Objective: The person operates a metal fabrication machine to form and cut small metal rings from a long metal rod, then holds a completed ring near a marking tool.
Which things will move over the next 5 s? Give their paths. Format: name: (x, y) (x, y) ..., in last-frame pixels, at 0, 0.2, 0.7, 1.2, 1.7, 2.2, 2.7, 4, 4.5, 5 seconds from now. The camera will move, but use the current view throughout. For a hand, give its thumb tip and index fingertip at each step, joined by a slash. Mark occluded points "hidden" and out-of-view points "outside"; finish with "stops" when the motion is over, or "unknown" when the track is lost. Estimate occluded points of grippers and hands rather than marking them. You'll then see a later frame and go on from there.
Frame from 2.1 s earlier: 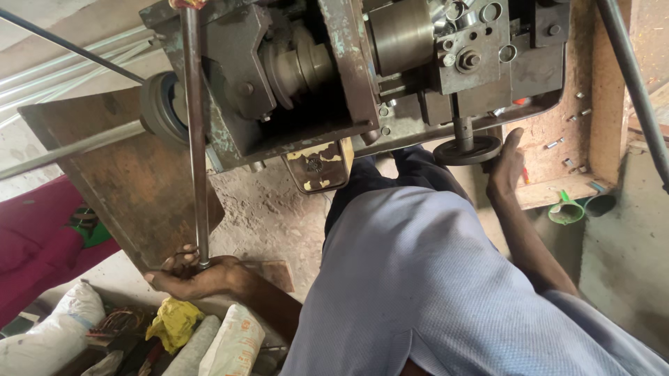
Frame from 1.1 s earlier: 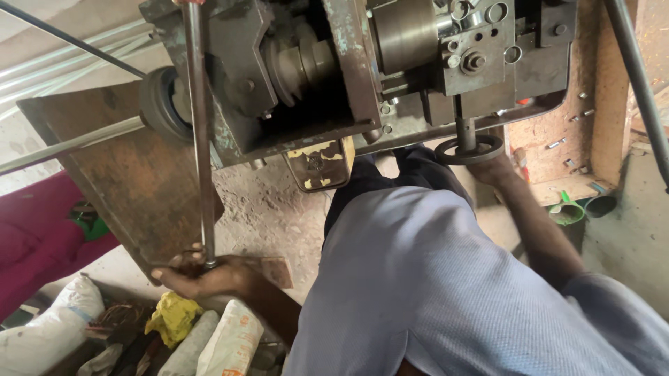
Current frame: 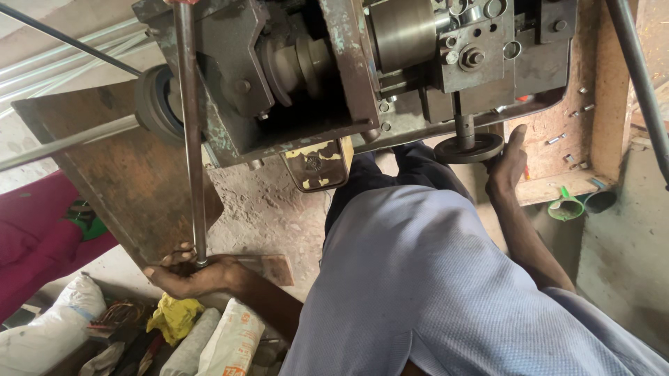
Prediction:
left hand: (147, 274)/(171, 263) (148, 273)/(172, 264) (148, 269)/(168, 262) (160, 279)/(180, 263) (146, 277)/(169, 266) (148, 275)/(171, 265) stops
right hand: (527, 129)/(486, 144) (525, 127)/(487, 145) (429, 154)/(434, 154) (457, 150)/(454, 147) (484, 151)/(477, 144) (518, 129)/(482, 143) (524, 126)/(482, 142) (466, 167)/(461, 161) (507, 137)/(486, 155) (523, 128)/(489, 150)

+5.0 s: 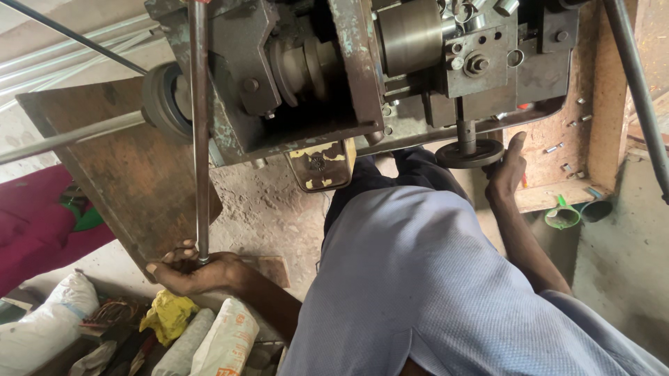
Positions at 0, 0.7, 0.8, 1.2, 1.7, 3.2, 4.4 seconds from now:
left hand: (151, 271)/(173, 261) (148, 269)/(168, 259) (149, 269)/(166, 260) (185, 257)/(163, 264) (148, 272)/(172, 261) stops
right hand: (525, 136)/(491, 156) (476, 153)/(470, 159) (493, 166)/(485, 173) (460, 155)/(457, 148) (456, 162)/(454, 161) (472, 157)/(465, 162) (467, 161)/(459, 175)

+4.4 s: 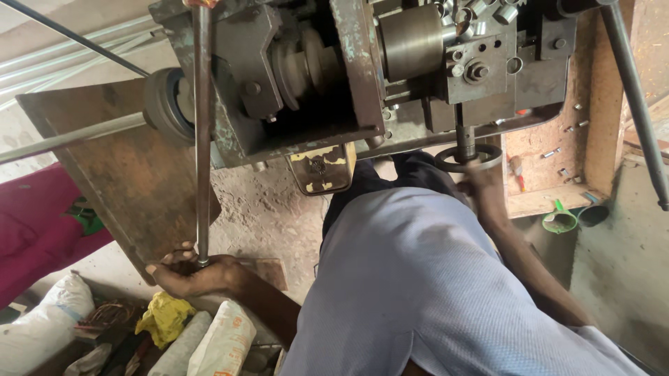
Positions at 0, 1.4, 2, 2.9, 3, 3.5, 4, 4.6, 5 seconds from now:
right hand: (467, 163)/(459, 178) (494, 166)/(486, 170) (440, 175)/(439, 166) (526, 142)/(492, 159) (527, 140)/(492, 160) (504, 149)/(482, 169) (472, 180)/(466, 183) (470, 177)/(463, 178) (469, 166)/(461, 175)

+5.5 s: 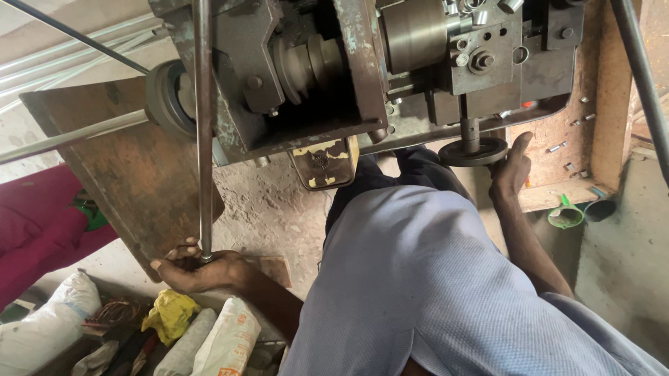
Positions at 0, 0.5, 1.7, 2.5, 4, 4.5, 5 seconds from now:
right hand: (532, 136)/(496, 159) (518, 138)/(494, 159) (484, 159)/(480, 153) (530, 136)/(490, 152) (437, 160)/(448, 153) (456, 169)/(459, 173) (528, 131)/(494, 148)

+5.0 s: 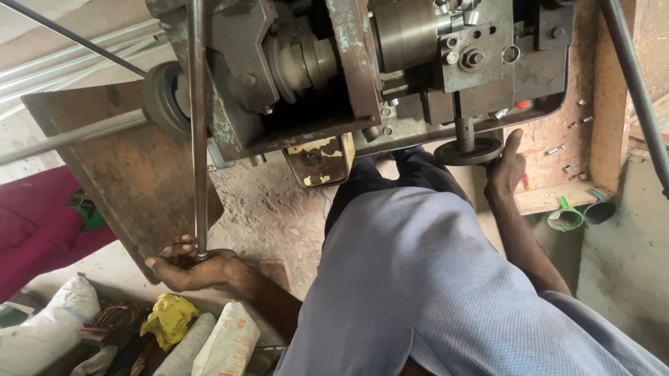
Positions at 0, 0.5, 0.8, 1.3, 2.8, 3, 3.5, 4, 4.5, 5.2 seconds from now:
left hand: (149, 264)/(174, 254) (150, 265)/(174, 257) (153, 261)/(177, 254) (191, 254)/(172, 254) (148, 264)/(169, 256) (150, 264)/(173, 255) (148, 265)/(170, 259) (146, 271)/(169, 256) stops
right hand: (521, 133)/(489, 150) (493, 147)/(478, 160) (471, 154)/(468, 159) (460, 153)/(454, 149) (521, 132)/(486, 154) (498, 144)/(479, 165) (476, 171)/(468, 180) (440, 169)/(434, 167) (453, 164)/(452, 175) (521, 133)/(482, 151)

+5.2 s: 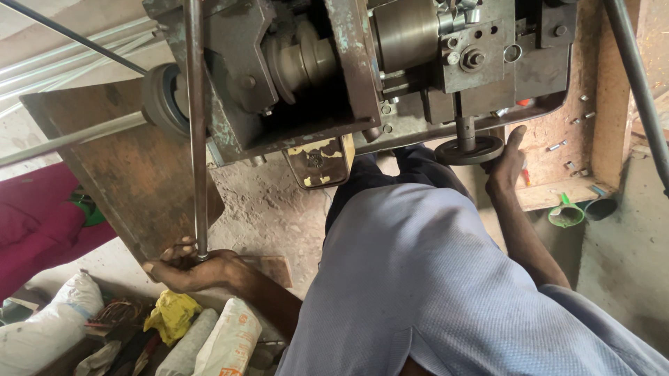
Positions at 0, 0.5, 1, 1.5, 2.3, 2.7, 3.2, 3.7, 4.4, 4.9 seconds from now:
long steel lever: (198, 127) (196, 127) (202, 130) (198, 133) (201, 135) (199, 133) (199, 136) (220, 135) (230, 100) (240, 127)
left hand: (146, 270)/(171, 258) (146, 269)/(170, 259) (160, 276)/(181, 262) (151, 268)/(174, 259) (152, 273)/(173, 261) (151, 276)/(173, 263) (151, 273)/(175, 265) (183, 267)/(205, 257) (259, 227)/(248, 221) (262, 227)/(258, 226)
right hand: (525, 130)/(485, 148) (426, 159)/(431, 157) (446, 159)/(441, 154) (485, 159)/(479, 146) (527, 136)/(488, 154) (525, 137)/(490, 161) (476, 178)/(472, 177) (457, 179)/(452, 179) outside outside

